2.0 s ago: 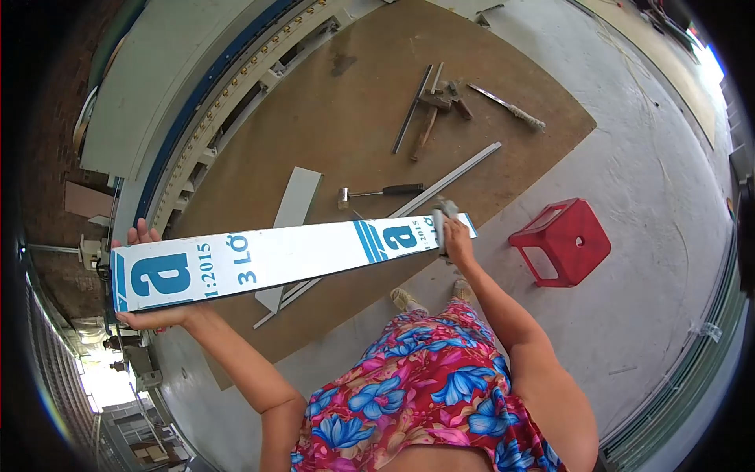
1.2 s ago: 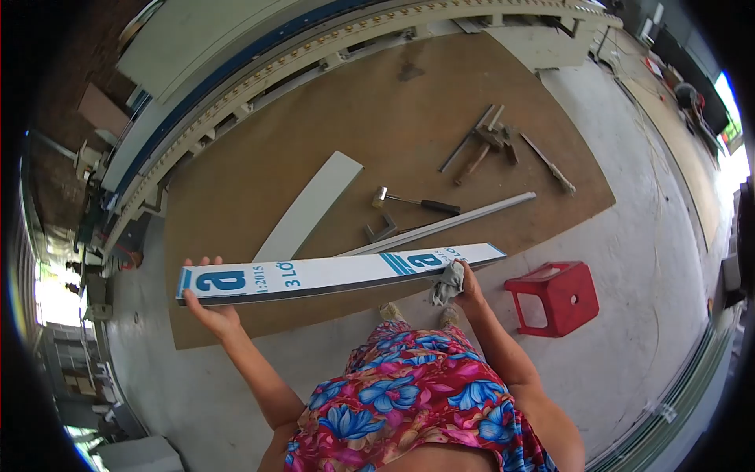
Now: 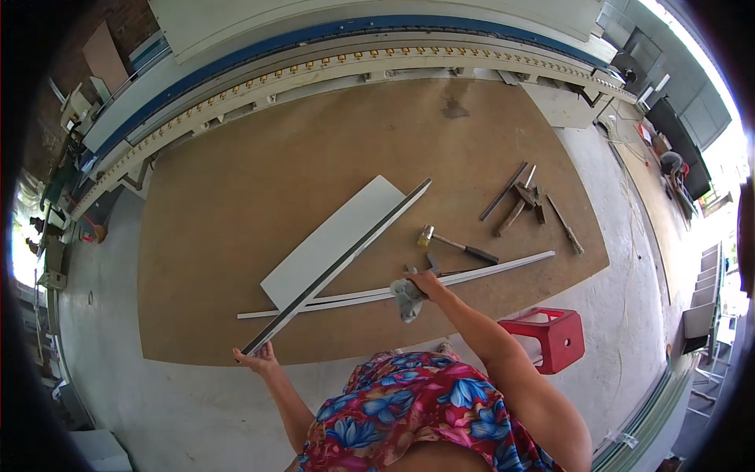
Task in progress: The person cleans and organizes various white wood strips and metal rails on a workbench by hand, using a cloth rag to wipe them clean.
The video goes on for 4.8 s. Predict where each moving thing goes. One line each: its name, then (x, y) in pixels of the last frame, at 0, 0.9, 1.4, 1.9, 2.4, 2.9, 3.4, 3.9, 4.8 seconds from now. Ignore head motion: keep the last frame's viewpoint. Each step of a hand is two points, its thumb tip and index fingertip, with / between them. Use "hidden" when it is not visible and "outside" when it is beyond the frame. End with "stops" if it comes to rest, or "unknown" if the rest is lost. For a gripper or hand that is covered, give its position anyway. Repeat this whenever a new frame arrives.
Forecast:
white strip with blue print: (336, 267) (346, 240) (344, 238) (336, 232) stops
gray cloth rag: (408, 297) (453, 339) (456, 349) (453, 350) (469, 330) (503, 319) (503, 308) (504, 299) (486, 259)
left hand: (231, 348)/(248, 343) (251, 309)/(270, 309) (257, 303)/(269, 311) (333, 272)/(331, 276) (523, 313)/(636, 274) (641, 240)/(662, 242) (634, 253)/(652, 219) (633, 215)/(642, 212) (437, 306)/(439, 307)
right hand: (406, 275)/(409, 283) (456, 318)/(457, 327) (461, 328)/(465, 337) (465, 330)/(468, 339) (483, 315)/(482, 321) (526, 300)/(522, 305) (527, 285)/(523, 291) (527, 282)/(523, 288) (512, 234)/(507, 241)

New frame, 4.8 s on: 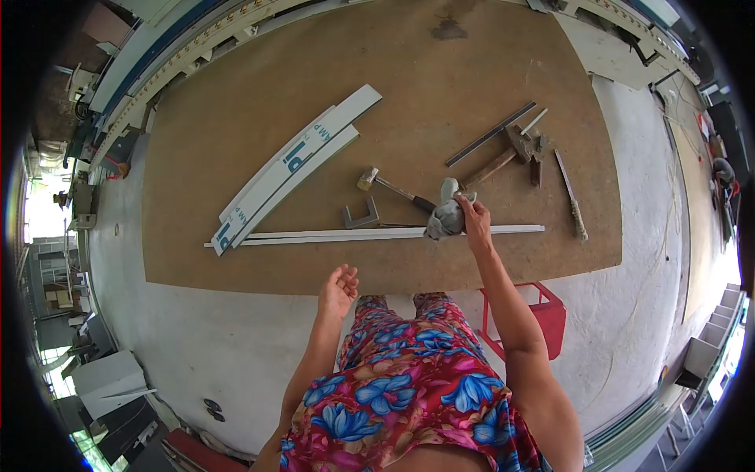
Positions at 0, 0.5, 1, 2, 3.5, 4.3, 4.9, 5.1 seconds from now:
gray cloth rag: (446, 215) (433, 194) (460, 184) (453, 141) stops
pair of long thin white rails: (377, 234) (377, 234) (377, 234) (377, 234) (377, 278) (323, 229) (290, 197) (290, 196)
thin metal rod: (395, 225) (395, 225) (395, 225) (395, 225) hidden hidden (326, 149) (326, 149)
left hand: (337, 268)/(345, 268) (353, 272)/(356, 270) (357, 273)/(360, 272) (365, 283)/(366, 282) (284, 253)/(293, 255) (241, 266)/(250, 257) (235, 228)/(244, 222) (242, 227)/(251, 227)
right hand: (462, 197)/(457, 203) (448, 174)/(444, 177) (482, 169)/(476, 173) (418, 241)/(413, 227) (410, 293)/(418, 279) (338, 198)/(335, 183) (321, 201)/(324, 186) (320, 206)/(325, 196)

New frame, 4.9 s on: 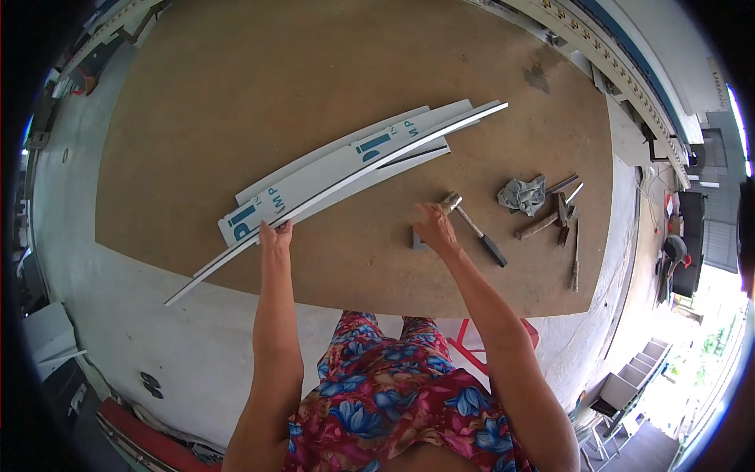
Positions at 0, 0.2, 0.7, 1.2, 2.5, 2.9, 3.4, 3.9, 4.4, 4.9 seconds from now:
white strip with blue print: (342, 165) (342, 165) (342, 165) (362, 173) (351, 202) (351, 208) (378, 220) (447, 282) (473, 384) (451, 399)
plain white panel: (328, 150) (328, 150) (328, 150) (328, 150) (331, 185) (331, 189) (364, 198) (442, 263) (483, 376) (444, 394)
pair of long thin white rails: (334, 188) (336, 186) (348, 190) (386, 182) (389, 192) (387, 199) (424, 213) (483, 296) (494, 397) (470, 413)
thin metal rod: (413, 156) (412, 155) hidden hidden (422, 178) stops
left hand: (261, 215)/(273, 207) (272, 215)/(282, 216) (300, 174)/(288, 167) (321, 191)/(305, 187) (314, 230)/(295, 233) (308, 237)/(298, 241) (321, 256)/(306, 255) (376, 302)/(354, 296) (431, 418)/(410, 411) (408, 421)/(384, 413)
right hand: (415, 223)/(419, 205) (401, 223)/(405, 212) (355, 195)/(354, 201) (351, 190)/(356, 196) (350, 227)/(359, 242) (350, 232)/(350, 252) (375, 263)/(365, 271) (417, 330)/(403, 321) (450, 426)/(420, 410) (427, 428)/(406, 414)

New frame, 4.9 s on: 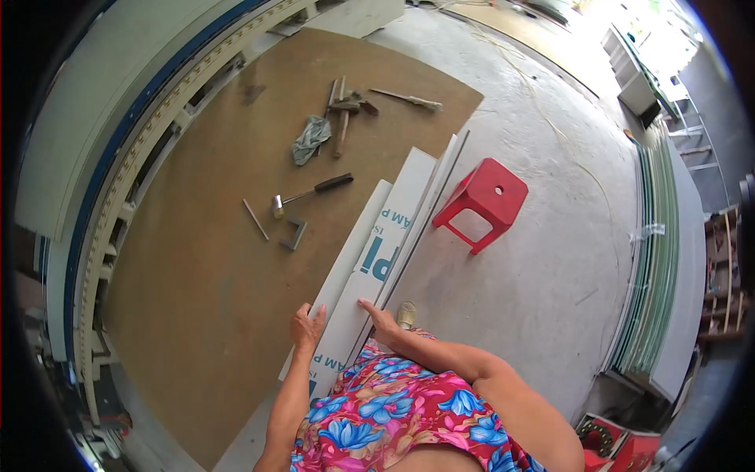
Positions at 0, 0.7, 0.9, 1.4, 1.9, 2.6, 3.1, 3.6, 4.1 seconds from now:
white strip with blue print: (370, 271) (356, 287) (362, 285) (356, 287) (335, 276) (327, 272) (324, 268) (332, 273) (332, 273)
plain white panel: (339, 274) (325, 284) (330, 282) (327, 285) (305, 275) (306, 265) stops
pair of long thin white rails: (399, 264) (381, 277) (388, 276) (378, 279) (352, 269) (342, 272) stops
left hand: (324, 306)/(312, 314) (308, 306)/(295, 312) (312, 301)/(299, 308) (311, 308)/(300, 316) (285, 292)/(275, 298) (281, 282)/(271, 286) (275, 287)/(263, 277) (300, 309)/(280, 283) (303, 314)/(285, 280)
right hand: (360, 302)/(360, 308) (339, 333)/(342, 304) (347, 302)/(347, 307) (345, 306)/(348, 309) (315, 293)/(324, 297) (306, 311)/(314, 298) (299, 295)/(306, 303) (308, 294)/(317, 300) (315, 285)/(323, 292)

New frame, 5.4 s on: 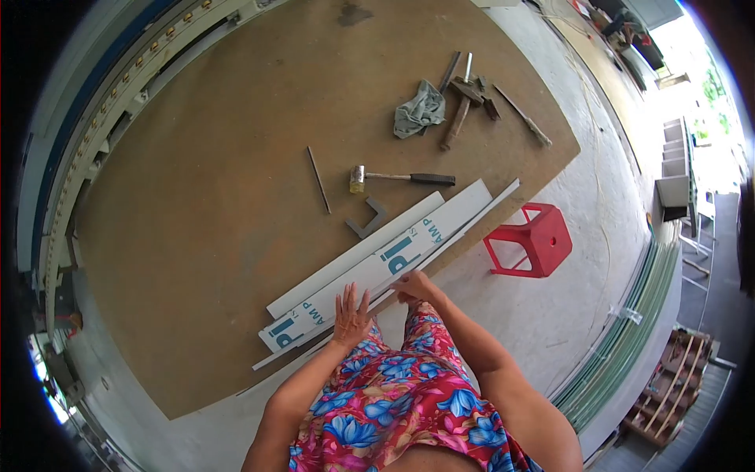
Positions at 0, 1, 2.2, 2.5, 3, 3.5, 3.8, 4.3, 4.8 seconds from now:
gray cloth rag: (419, 111) (402, 117) (350, 275) (340, 277) stops
wooden-handled hammer: (461, 110) (461, 110) (460, 108) (466, 116) (519, 151) (522, 143) stops
small T-shaped metal gauge: (467, 70) (467, 70) (467, 70) (467, 70) (467, 70) (467, 70) (467, 70) (464, 67) (445, 80)
left hand: (370, 320)/(367, 290) (411, 225)/(394, 215) (388, 278)/(357, 268) (393, 267)/(368, 252) (393, 257)/(373, 238) (396, 257)/(379, 237) (398, 254)/(379, 238) (397, 258)/(377, 243) (392, 241)/(374, 227)
right hand: (392, 285)/(400, 291) (401, 138)/(400, 128) (450, 118)/(467, 114) (467, 123)/(476, 125) (522, 159)/(528, 156) (524, 140)/(533, 131) (469, 91)/(472, 79) (460, 77)/(466, 72) (435, 87)/(444, 93)

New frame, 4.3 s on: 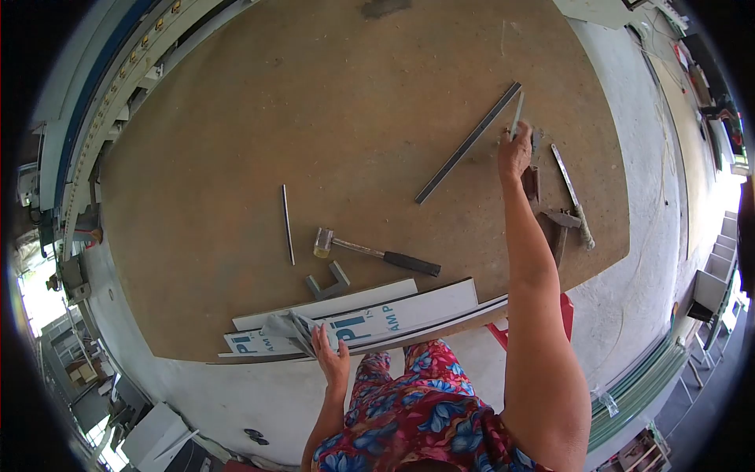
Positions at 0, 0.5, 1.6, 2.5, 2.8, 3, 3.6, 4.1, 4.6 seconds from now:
black-handled mallet: (375, 254) (375, 254) (375, 254) (375, 254) (375, 254) (375, 254) (370, 259) (354, 348) (380, 358)
long steel ruler: (470, 142) (465, 143) (294, 291) (292, 354) (301, 341) (297, 333) (309, 342) (329, 351) (359, 341)
small T-shaped metal gauge: (517, 117) (484, 128) (316, 294) (266, 342) (277, 332) (270, 322) (285, 324) hidden hidden
thin metal rod: (288, 224) (288, 224) (308, 305) (266, 340) (273, 326) (267, 315) (276, 319) hidden hidden
gray U-shaped piece: (330, 283) (330, 283) (330, 283) (330, 283) (312, 287) (304, 311) (313, 322) (336, 333) (372, 319)
left hand: (341, 343)/(324, 325) (338, 330)/(321, 313) (334, 334)/(332, 335) (288, 345)/(292, 344) (298, 333)/(303, 329) (299, 323)/(303, 322) (298, 326)/(303, 325) (331, 349)/(338, 341) (382, 345)/(385, 342)
right hand: (505, 132)/(517, 126) (464, 138)/(477, 147) (328, 327)/(340, 315) (331, 280)/(342, 268) (316, 294)/(333, 282) (311, 321)/(324, 308) (376, 264)/(378, 253) (358, 366)/(366, 360) (390, 383)/(395, 372)

